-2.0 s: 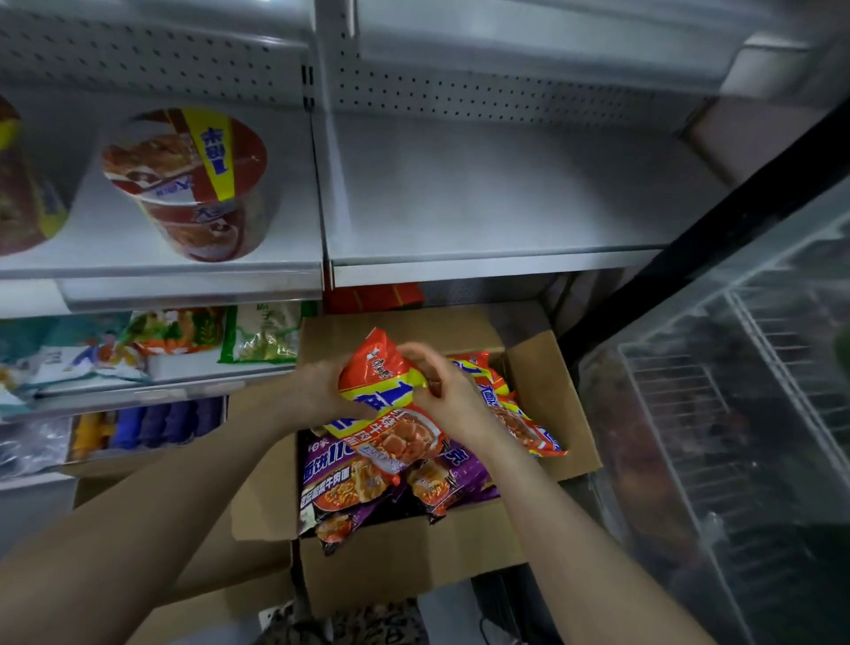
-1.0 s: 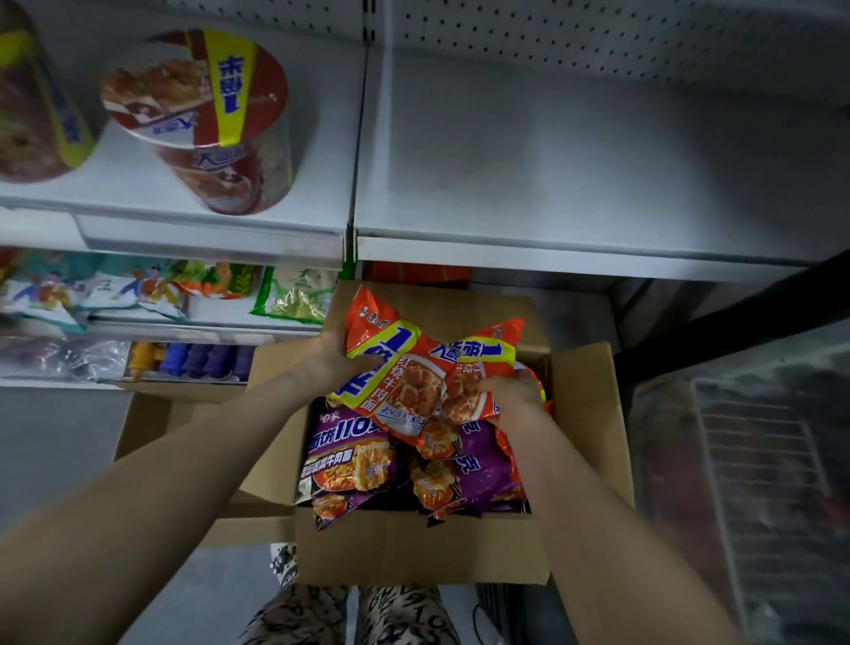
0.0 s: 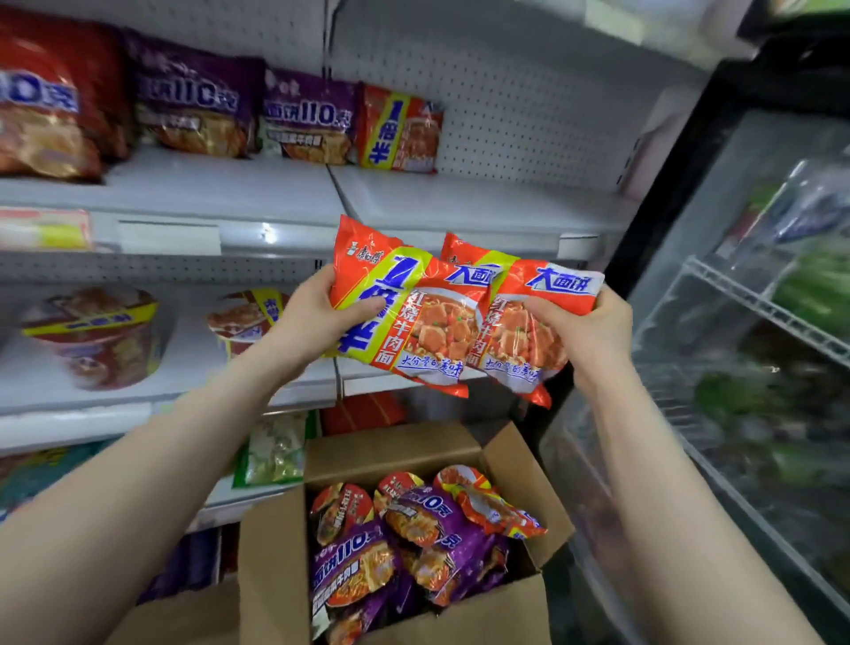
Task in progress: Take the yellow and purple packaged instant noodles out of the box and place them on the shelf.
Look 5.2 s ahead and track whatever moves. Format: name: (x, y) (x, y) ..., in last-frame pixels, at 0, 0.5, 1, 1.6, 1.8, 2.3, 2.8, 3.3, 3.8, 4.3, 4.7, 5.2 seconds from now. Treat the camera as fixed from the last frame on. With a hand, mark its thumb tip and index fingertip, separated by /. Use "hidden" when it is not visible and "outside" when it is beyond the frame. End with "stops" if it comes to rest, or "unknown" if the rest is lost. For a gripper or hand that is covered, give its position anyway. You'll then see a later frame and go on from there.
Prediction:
orange and yellow noodle packet: (409, 309) (350, 197) (334, 169) (300, 166) (293, 168) (350, 174) (399, 177) (390, 178) (382, 171) (384, 171) (381, 164) (398, 153)
orange and yellow noodle packet: (518, 319) (485, 211) (469, 145) (431, 124) (419, 134) (433, 125) (431, 79) (431, 79) (431, 79) (431, 79) (431, 79) hidden
left hand: (384, 300)/(366, 281) (324, 148)/(303, 141) (326, 107)/(273, 48) (314, 103)/(274, 56) (309, 100)/(269, 54) (367, 108)/(338, 64) (423, 148)/(388, 89) (411, 167)/(378, 94) (402, 165)/(389, 90) (396, 168)/(401, 116) (396, 161)/(399, 118) (421, 167)/(415, 123)
right hand: (520, 301)/(551, 285) (504, 184)/(516, 167) (476, 119)/(508, 98) (441, 104)/(472, 73) (435, 113)/(459, 91) (439, 99)/(437, 96) (439, 146)/(454, 119) (421, 158)/(437, 116) (432, 157)/(436, 105) (427, 165)/(424, 129) (428, 164)/(426, 130) (454, 178)/(456, 139)

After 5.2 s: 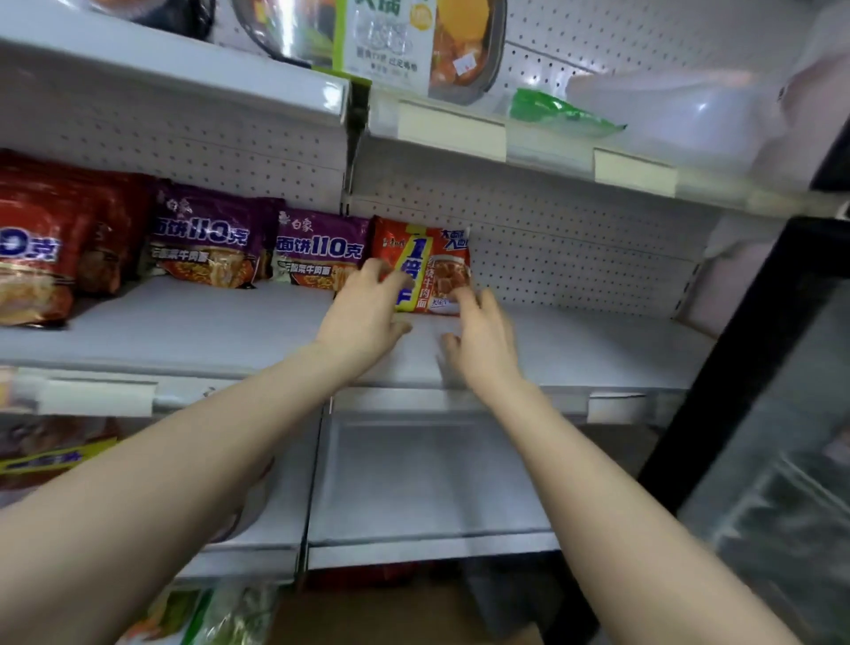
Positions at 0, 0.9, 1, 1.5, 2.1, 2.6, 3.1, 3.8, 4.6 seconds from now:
orange and yellow noodle packet: hidden outside outside outside outside outside outside (410, 464) (435, 297)
left hand: (407, 326)/(404, 279) outside/(411, 628) outside/(410, 644) outside outside outside (391, 636)/(386, 590) (343, 467)/(345, 392) (403, 293)/(400, 240)
right hand: (450, 336)/(454, 294) outside outside outside outside outside outside/(491, 622) (476, 483)/(488, 419) (499, 294)/(496, 251)

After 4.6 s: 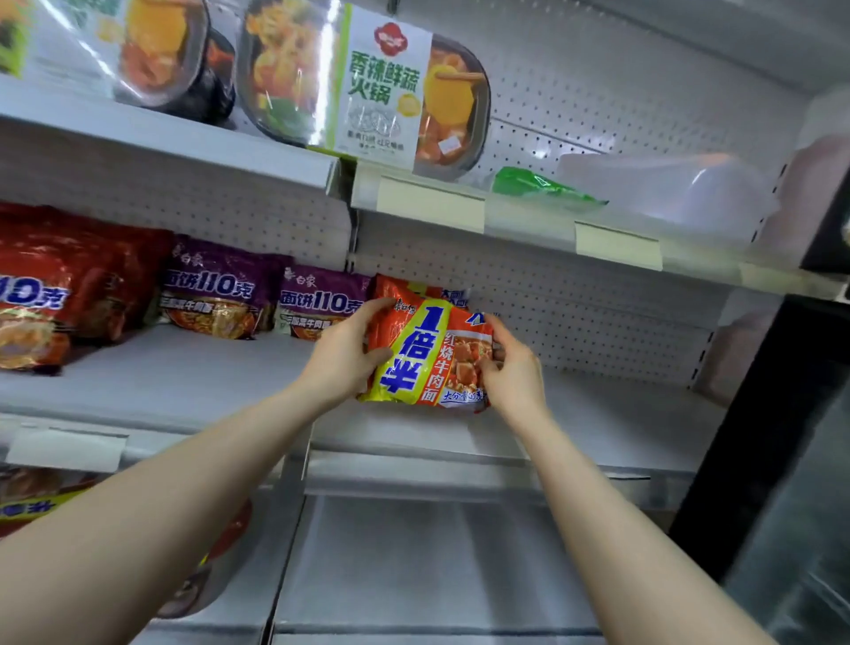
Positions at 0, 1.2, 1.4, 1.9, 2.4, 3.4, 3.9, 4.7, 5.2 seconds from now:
orange and yellow noodle packet: (426, 355) (405, 351) (410, 349) (409, 345) (427, 340) stops
left hand: (390, 351)/(390, 299) (379, 365)/(393, 323) (385, 364)/(399, 319) (392, 369)/(397, 321) (377, 388)/(369, 334) outside outside outside outside
right hand: (488, 356)/(486, 312) (428, 377)/(421, 329) (424, 371)/(425, 324) (430, 371)/(434, 323) (413, 388)/(430, 338) outside outside outside outside

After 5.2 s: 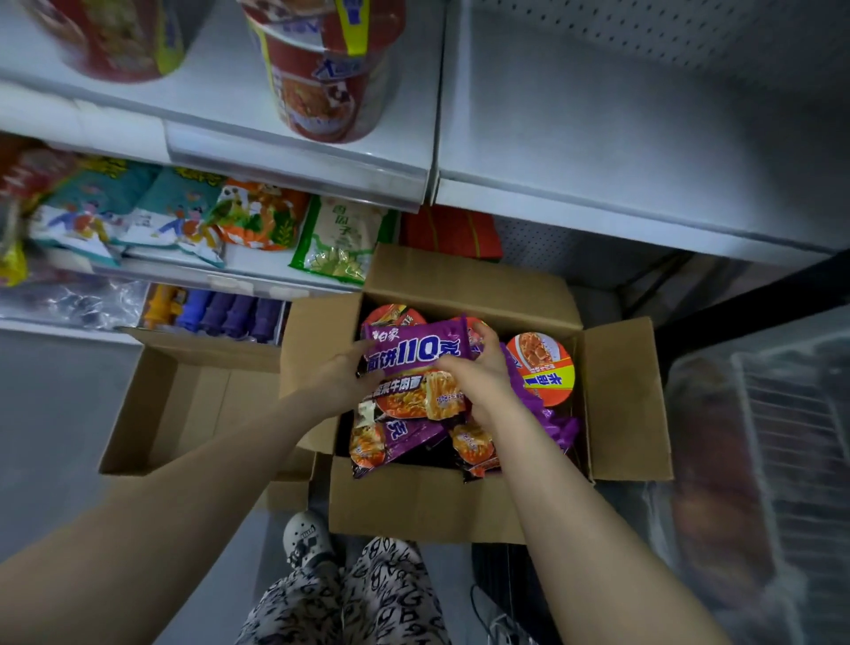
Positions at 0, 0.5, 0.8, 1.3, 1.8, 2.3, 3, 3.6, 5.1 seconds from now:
purple noodle packet: (414, 371) (432, 348) (406, 340) (400, 352) (412, 347) (476, 296) hidden hidden outside
purple noodle packet: (511, 392) (511, 392) (493, 382) (486, 360) (499, 354) (603, 290) outside hidden outside
left hand: (386, 370)/(374, 339) (413, 348)/(403, 293) (388, 340)/(377, 287) (382, 352)/(375, 302) (393, 347)/(389, 297) (437, 293)/(446, 207) unknown
right hand: (433, 363)/(472, 324) (479, 351)/(498, 329) (526, 365)/(557, 360) (483, 376)/(524, 348) (498, 361)/(525, 329) (591, 308)/(642, 253) outside unknown

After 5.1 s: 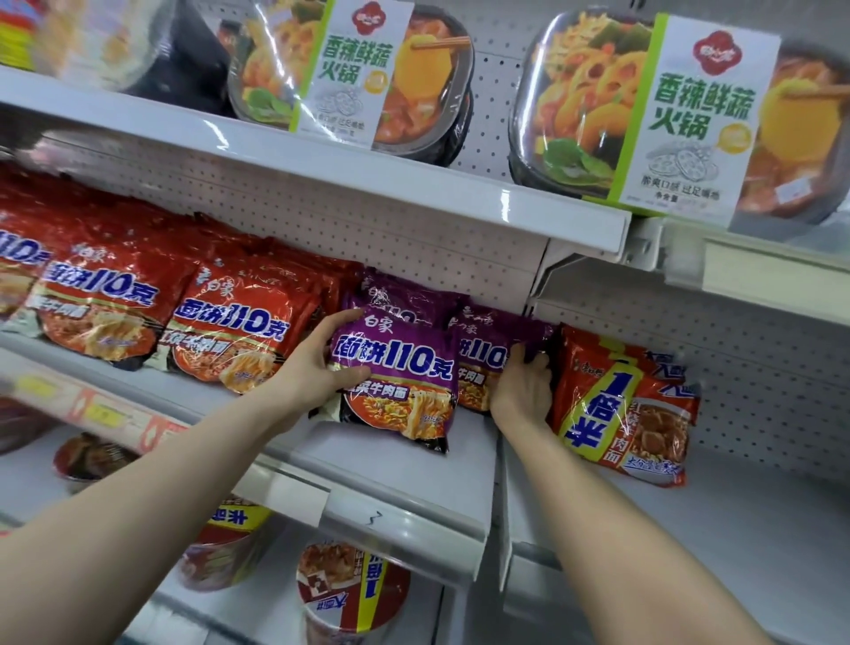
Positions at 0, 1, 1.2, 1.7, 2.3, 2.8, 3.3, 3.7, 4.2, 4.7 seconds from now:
purple noodle packet: (392, 375) (474, 381) (473, 381) (468, 379) (484, 359) (482, 361) (468, 367) (468, 367) hidden hidden
purple noodle packet: (494, 363) (494, 333) (494, 333) (494, 333) hidden hidden hidden hidden hidden hidden
left hand: (370, 371)/(365, 313) (459, 384)/(458, 337) (456, 384)/(453, 340) (431, 408)/(452, 384) (439, 393)/(465, 357) (443, 396)/(464, 364) (437, 453)/(444, 418) outside outside outside
right hand: (499, 377)/(517, 353) (480, 419)/(496, 378) (478, 423)/(494, 378) (483, 421)/(469, 383) (498, 403)/(483, 360) (506, 414)/(493, 373) (498, 494)/(510, 451) outside outside outside

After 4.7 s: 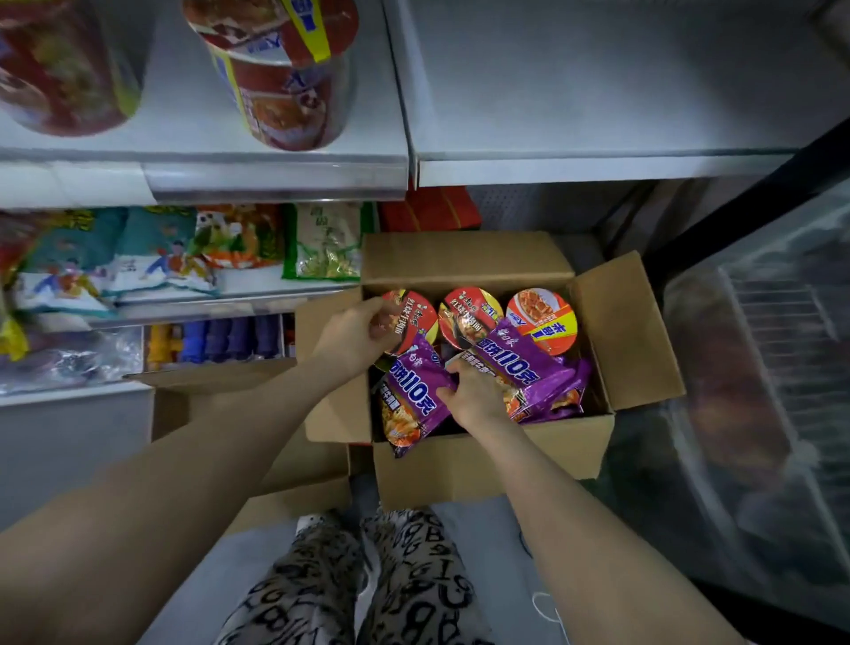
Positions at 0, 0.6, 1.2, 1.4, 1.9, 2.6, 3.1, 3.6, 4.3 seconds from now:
purple noodle packet: (416, 394) (413, 391) (463, 287) (460, 282) (447, 306) (428, 336) (416, 330) (414, 335) (399, 332)
purple noodle packet: (513, 371) (513, 371) (513, 371) (513, 371) (513, 371) (504, 368) (499, 365) (498, 370) (492, 367)
left hand: (397, 339)/(397, 315) (384, 341)/(384, 319) (438, 299)/(428, 240) (432, 298)/(420, 224) (418, 313)/(421, 233) (401, 349)/(400, 280) (387, 339)/(397, 295) (388, 343)/(396, 300) (372, 343)/(378, 299)
right hand: (437, 388)/(447, 370) (451, 376)/(441, 363) (524, 287)/(513, 271) (529, 275)/(518, 260) (533, 282)/(538, 273) (506, 384)/(551, 358) (499, 383)/(543, 356) (487, 391)/(532, 361) (490, 370)/(512, 353)

